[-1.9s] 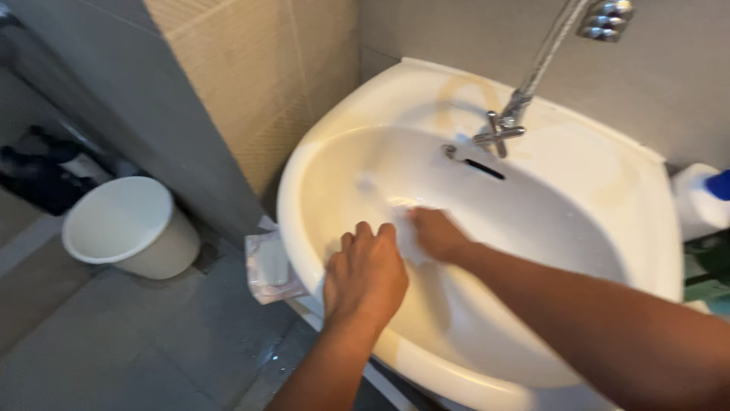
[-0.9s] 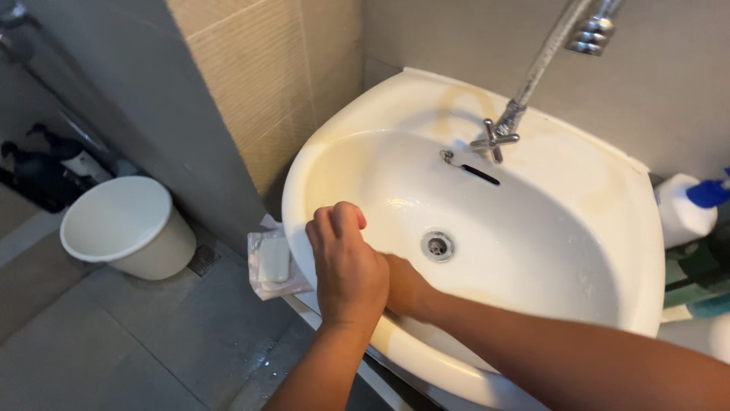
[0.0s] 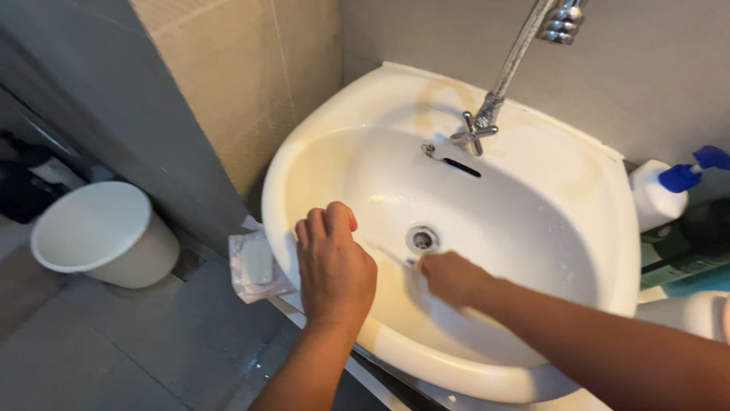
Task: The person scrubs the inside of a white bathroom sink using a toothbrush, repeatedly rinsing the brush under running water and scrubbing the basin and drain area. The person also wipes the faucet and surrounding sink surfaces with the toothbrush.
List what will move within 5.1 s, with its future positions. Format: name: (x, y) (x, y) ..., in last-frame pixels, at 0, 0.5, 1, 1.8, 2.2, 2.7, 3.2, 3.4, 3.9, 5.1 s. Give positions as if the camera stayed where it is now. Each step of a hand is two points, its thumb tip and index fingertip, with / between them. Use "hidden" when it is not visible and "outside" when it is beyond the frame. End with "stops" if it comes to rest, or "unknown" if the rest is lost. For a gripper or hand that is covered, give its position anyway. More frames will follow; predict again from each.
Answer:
white and blue toothbrush: (401, 260) (455, 259) (467, 248) (460, 262) (532, 255) (547, 220) (492, 167) (506, 183) (476, 202) (458, 193)
left hand: (345, 242)/(349, 225) (357, 247)/(358, 233) (363, 247)/(364, 235) (366, 248)/(367, 236) (366, 247)/(367, 240) (365, 253)/(365, 248) (365, 250)/(365, 248) (366, 250)/(366, 246) stops
right hand: (432, 266)/(429, 269) (491, 276)/(483, 277) (488, 271)/(486, 272) (481, 272)/(488, 278) (557, 255)/(567, 259) (580, 227)/(591, 230) (514, 183)/(548, 187) (517, 176)/(546, 172) (495, 206)/(511, 213) (478, 213)/(483, 221)

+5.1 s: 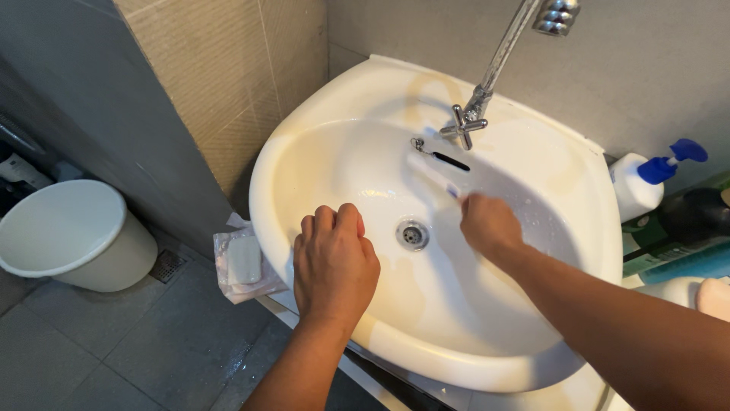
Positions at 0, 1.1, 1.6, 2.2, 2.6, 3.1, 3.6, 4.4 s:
white and blue toothbrush: (445, 186) (516, 196) (540, 203) (519, 149) (559, 164) (575, 181) (591, 220) (571, 245)
left hand: (357, 240)/(356, 233) (357, 241)/(357, 236) (355, 241)/(355, 237) (356, 247)/(357, 241) (353, 250)/(351, 245) (356, 249)/(356, 243) (358, 252)/(356, 245) (361, 265)/(356, 255)
right hand: (465, 207)/(468, 214) (544, 201)/(565, 217) (576, 212)/(573, 221) (552, 181)/(547, 176) (579, 184)/(576, 193) (601, 206)/(594, 211) (615, 235)/(619, 260) (596, 259)/(600, 283)

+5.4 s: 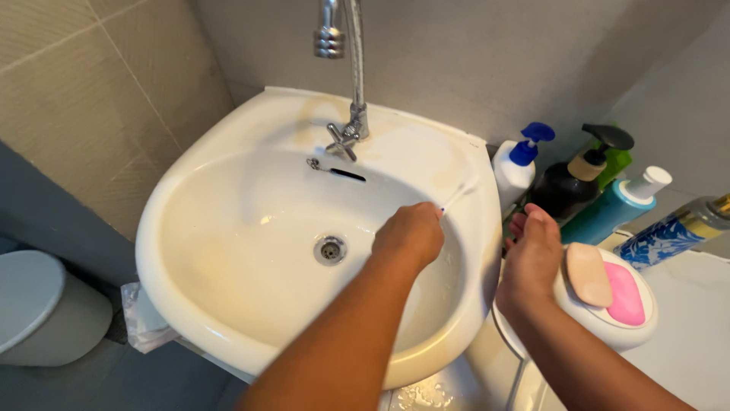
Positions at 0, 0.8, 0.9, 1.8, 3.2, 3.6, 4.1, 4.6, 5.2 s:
white and blue toothbrush: (449, 202) (417, 197) (429, 193) (444, 280) outside outside (233, 378) (223, 346) (209, 339)
left hand: (431, 214)/(436, 213) (388, 216)/(383, 226) (408, 198)/(407, 204) (412, 287)/(408, 289) outside outside outside/(229, 401) (207, 396)/(215, 383) (195, 377)/(202, 368)
right hand: (538, 212)/(527, 204) (518, 225)/(510, 211) (512, 222)/(505, 209) (529, 225)/(519, 212) (429, 284)/(414, 278) (406, 304)/(393, 295) (369, 309)/(363, 296) (368, 316)/(364, 307) (367, 316)/(367, 312)

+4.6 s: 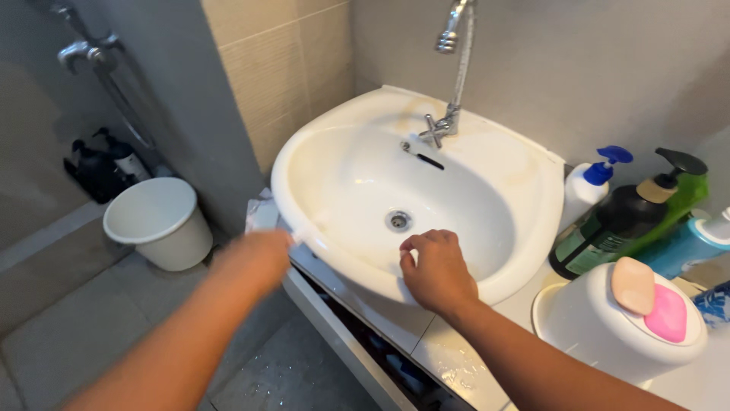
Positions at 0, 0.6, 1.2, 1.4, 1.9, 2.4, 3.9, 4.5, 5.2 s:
white and blue toothbrush: (297, 237) (289, 230) (290, 229) (307, 241) (274, 224) (280, 228) (266, 215) (256, 225) (262, 153)
left hand: (277, 263)/(283, 263) (274, 248)/(277, 250) (278, 234)/(275, 245) (285, 243)/(276, 255) (257, 239)/(261, 245) (263, 235)/(261, 244) (253, 212)/(250, 230) (223, 229)/(218, 240) (240, 166)/(242, 169)
right hand: (405, 255)/(403, 251) (405, 255)/(405, 256) (403, 253)/(404, 254) (404, 254)/(404, 253) (404, 256)/(405, 253) (410, 258)/(409, 223) (385, 227)/(420, 214) (378, 220)/(410, 213) (379, 218)/(403, 218)

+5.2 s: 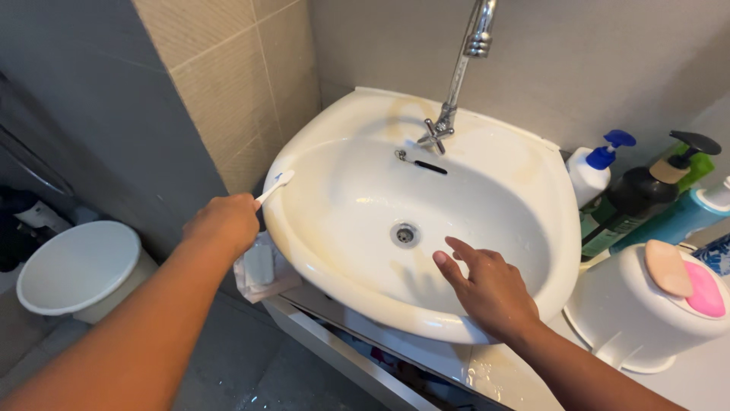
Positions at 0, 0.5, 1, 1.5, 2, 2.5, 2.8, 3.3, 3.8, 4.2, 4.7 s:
white and blue toothbrush: (266, 194) (281, 180) (297, 236) (330, 277) (325, 258) (421, 218) (428, 191) (368, 251) (371, 195) (365, 233) (399, 224)
left hand: (246, 216)/(244, 218) (263, 194)/(261, 196) (280, 214)/(274, 210) (295, 245)/(294, 236) (319, 251)/(312, 247) (388, 226)/(402, 254) (373, 231)/(369, 205) (337, 229)/(339, 211) (338, 228)/(342, 217) (338, 229)/(342, 220) (339, 231)/(341, 227)
right hand: (435, 254)/(449, 242) (438, 255)/(452, 243) (445, 255)/(454, 243) (450, 267)/(450, 248) (457, 271)/(451, 259) (414, 236)/(394, 253) (427, 206)/(417, 218) (395, 253)/(392, 254) (394, 213)/(393, 212) (390, 234)/(384, 234) (421, 243)/(415, 246)

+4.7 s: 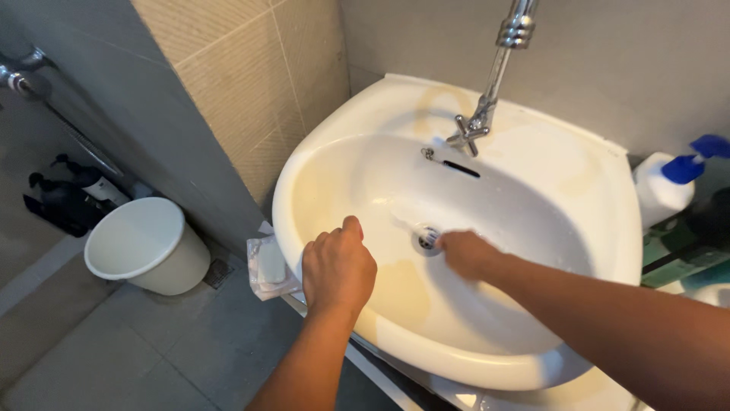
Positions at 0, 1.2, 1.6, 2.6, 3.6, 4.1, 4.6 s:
white and blue toothbrush: (424, 234) (317, 230) (357, 202) (370, 270) (370, 258) (398, 300) (398, 280)
left hand: (350, 245)/(353, 240) (308, 193)/(304, 191) (342, 213)/(337, 212) (353, 261)/(350, 261) (364, 272)/(365, 271) (374, 281)/(374, 281) (383, 281)/(381, 282)
right hand: (446, 258)/(441, 260) (462, 298)/(457, 291) (465, 299)/(461, 291) (467, 297)/(463, 289) (462, 297)/(454, 260) (465, 296)/(457, 262) (495, 304)/(465, 244)

